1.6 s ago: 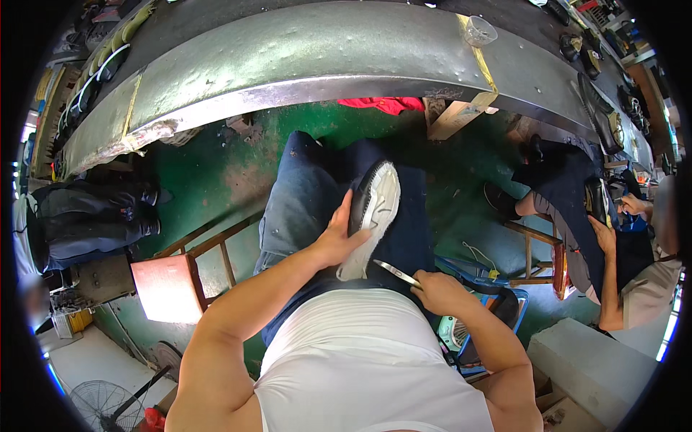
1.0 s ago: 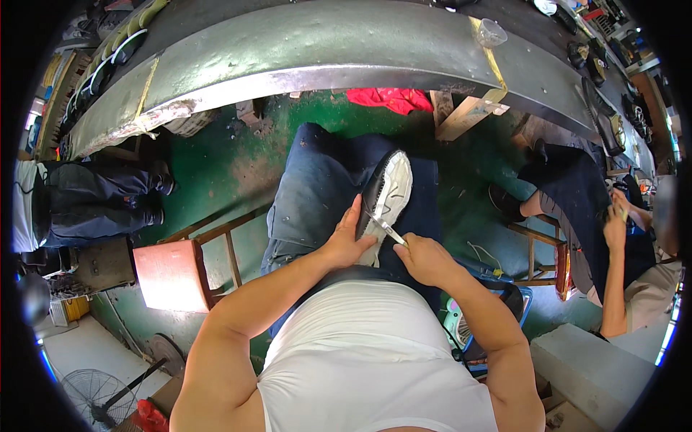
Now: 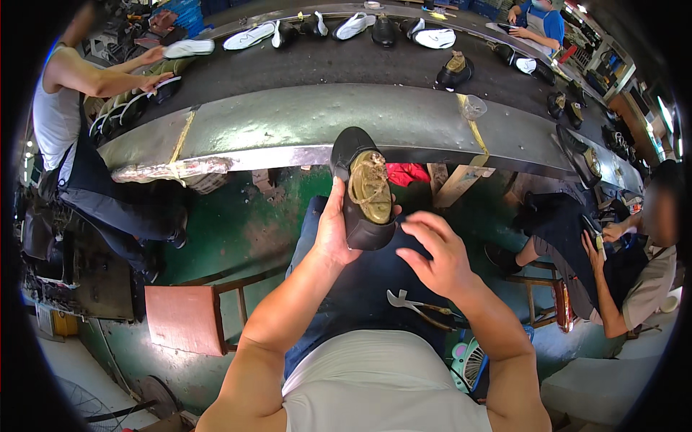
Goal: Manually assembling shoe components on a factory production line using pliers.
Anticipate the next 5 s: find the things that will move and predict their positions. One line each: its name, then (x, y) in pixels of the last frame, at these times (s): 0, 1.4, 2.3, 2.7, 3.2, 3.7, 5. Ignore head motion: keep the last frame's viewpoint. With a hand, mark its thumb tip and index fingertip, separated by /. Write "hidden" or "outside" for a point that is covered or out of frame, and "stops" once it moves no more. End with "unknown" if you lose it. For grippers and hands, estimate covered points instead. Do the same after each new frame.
metal lasting pliers: (417, 306) (417, 306) (417, 306) (417, 306) (417, 306) (417, 306) (381, 258)
black shoe on a last: (364, 189) (404, 138) (453, 72) stops
black shoe with white underside marked 2: (315, 25) (315, 25) (315, 25) (331, 22) (305, 62) (264, 111) (335, 257)
black shoe with white underside marked 2: (283, 35) (283, 35) (283, 35) (293, 34) (272, 60) (219, 111) (211, 127)
left hand: (335, 177)/(379, 177) (376, 127)/(385, 139) (302, 45)/(289, 42) (333, 28)/(314, 39) (278, 68)/(263, 76) (249, 140)/(238, 107) (335, 234)/(334, 212)
right hand: (400, 253)/(405, 228) (432, 126)/(420, 117) (407, 96)/(410, 94) (404, 99)/(407, 95) (400, 97)/(403, 93) (388, 273)/(395, 263) (367, 267)/(365, 271)

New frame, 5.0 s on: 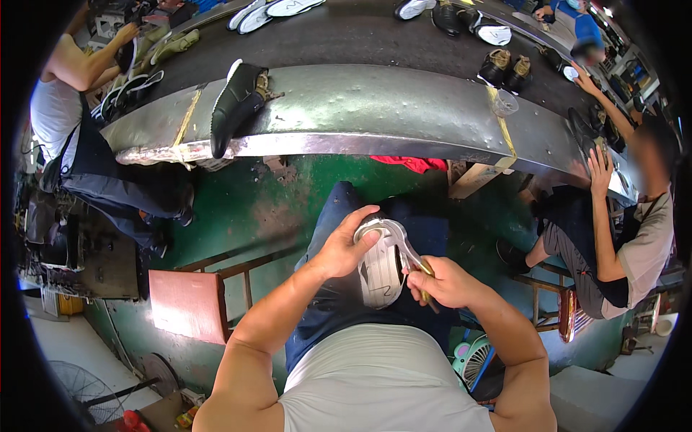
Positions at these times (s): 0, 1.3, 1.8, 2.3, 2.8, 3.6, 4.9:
metal lasting pliers: (412, 256) (422, 255) (440, 259) (409, 285) (418, 279) (431, 249) (446, 277)
black shoe with white underside marked 2: (378, 262) (393, 256) (404, 258) (411, 259) (405, 252) (410, 252) (394, 261)
left hand: (377, 236)/(375, 210) (381, 238)/(378, 214) (385, 282)/(393, 241) (390, 268)/(385, 251) (378, 249)/(377, 240) (402, 265)/(416, 242) (410, 242)/(403, 223)
right hand: (410, 275)/(406, 277) (405, 264)/(412, 262) (430, 280)/(436, 275) (434, 296)/(434, 283) (429, 289)/(431, 276) (433, 252)/(440, 248) (448, 292)/(445, 289)

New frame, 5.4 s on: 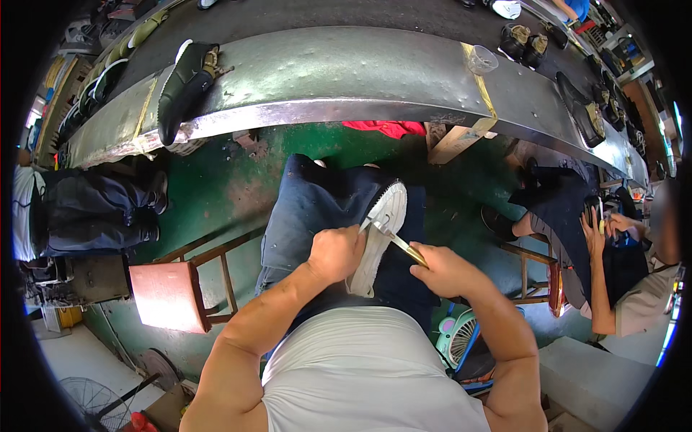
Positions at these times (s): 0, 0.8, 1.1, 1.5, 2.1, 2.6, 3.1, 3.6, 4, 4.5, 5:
metal lasting pliers: (399, 241) (388, 242) (393, 223) (384, 240) (402, 202) (402, 245) (380, 261) (374, 260) (385, 279) (384, 298) (396, 263)
left hand: (364, 234)/(356, 239) (368, 211)/(364, 197) (366, 213)/(360, 197) (365, 223)/(370, 197) (371, 227)/(379, 202) (371, 226)/(368, 211) (374, 224)/(373, 218) (374, 227)/(372, 217) (371, 233)/(367, 219) (375, 248)/(363, 213) (362, 277)/(343, 230)
right hand: (412, 270)/(410, 250) (388, 267)/(390, 269) (395, 245)/(392, 251) (379, 257)/(373, 261) (407, 211)/(407, 230) (410, 272)/(415, 270) (395, 280)/(398, 261) (398, 277)/(402, 266) (395, 294)/(400, 286) (405, 308)/(411, 299) (399, 293)/(402, 293)

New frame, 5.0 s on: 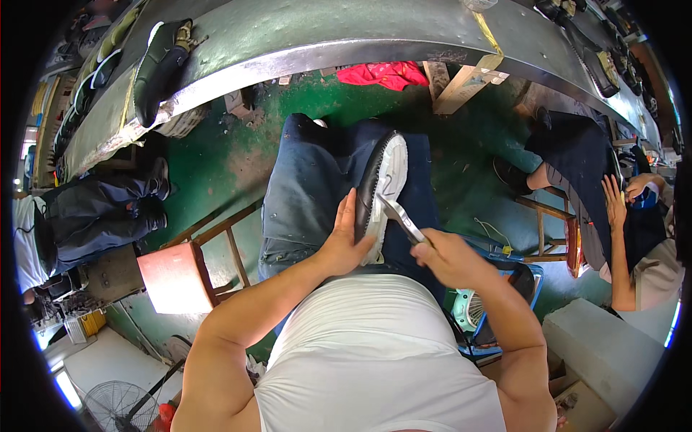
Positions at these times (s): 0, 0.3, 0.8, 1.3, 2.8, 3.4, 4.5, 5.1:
metal lasting pliers: (405, 222) (421, 224) (414, 216) (414, 210) (437, 227) (392, 215) (360, 203) (368, 104)
black shoe with white underside marked 2: (381, 194) (359, 193) outside outside outside stops
black shoe with white underside marked 2: (161, 67) (161, 67) (161, 67) (161, 67) (378, 208) (341, 208) (324, 199) (342, 190)
left hand: (371, 240)/(347, 191) (338, 223)/(336, 192) outside outside (378, 213)/(362, 176) (340, 191)/(344, 144) (310, 154)/(308, 136) (338, 147)/(340, 125)
right hand: (410, 255)/(414, 255) (422, 234)/(418, 244) (419, 220)/(406, 235) (418, 216)/(406, 232) (435, 232)/(424, 240) (397, 258)/(387, 233) (374, 227)/(371, 216) (366, 122)/(350, 115)

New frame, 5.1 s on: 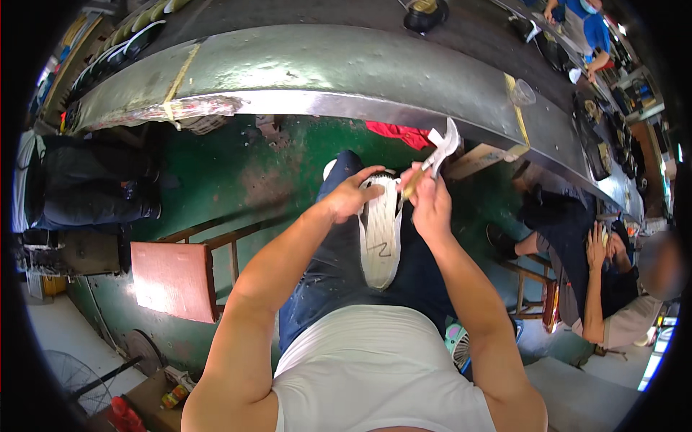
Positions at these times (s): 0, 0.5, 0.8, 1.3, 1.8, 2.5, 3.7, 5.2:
metal lasting pliers: (431, 163) (458, 253) (421, 265) (422, 260) (403, 262) (434, 241) (404, 257) (433, 238)
black shoe with white underside marked 2: (379, 229) (398, 237) (396, 238) (409, 240) (401, 230) (401, 231) (407, 233) (408, 239)
left hand: (384, 190)/(385, 170) (397, 219)/(385, 216) (379, 241)/(392, 225) (390, 271)/(387, 230) (372, 220)/(375, 221) (392, 234)/(401, 208) (388, 267)/(376, 228) (406, 221)/(396, 221)
right hand: (428, 178)/(412, 168) (459, 258)/(442, 260) (426, 283)/(425, 272) (443, 274)/(438, 248) (409, 285)/(411, 272) (438, 263)/(438, 265) (413, 274)/(419, 273) (444, 259)/(448, 255)

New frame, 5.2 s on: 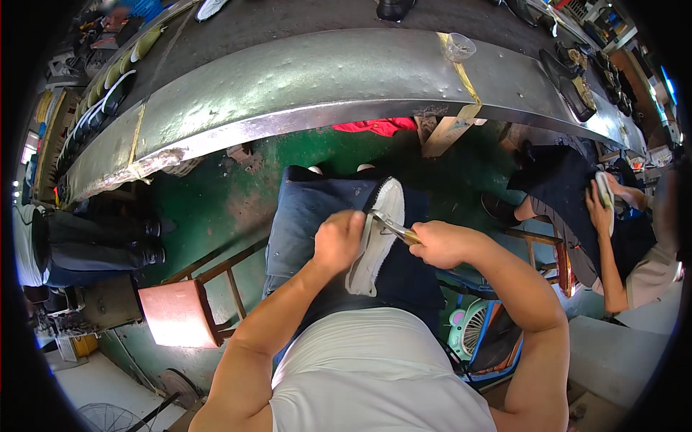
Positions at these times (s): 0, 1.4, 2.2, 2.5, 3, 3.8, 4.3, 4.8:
metal lasting pliers: (398, 230) (392, 264) (399, 284) (411, 273) (411, 259) (405, 224) (402, 215) hidden
black shoe with white underside marked 2: (375, 235) (371, 237) (378, 234) (375, 235) (342, 230) (361, 11) (369, 28) (369, 28)
black laced shoe with white underside: (213, 8) (213, 8) (213, 8) (213, 8) (213, 8) (213, 8) outside outside
left hand: (366, 218)/(359, 219) (383, 220)/(369, 209) (373, 255)/(350, 216) (367, 272)/(346, 229) (321, 269)/(317, 222) outside (233, 5)/(225, 7) outside
right hand: (413, 250)/(420, 244) (407, 281)/(405, 265) (413, 299)/(417, 296) (421, 293)/(425, 298) (414, 271)/(410, 281) (414, 228)/(401, 242) (405, 193)/(396, 213) (402, 186)/(390, 205)

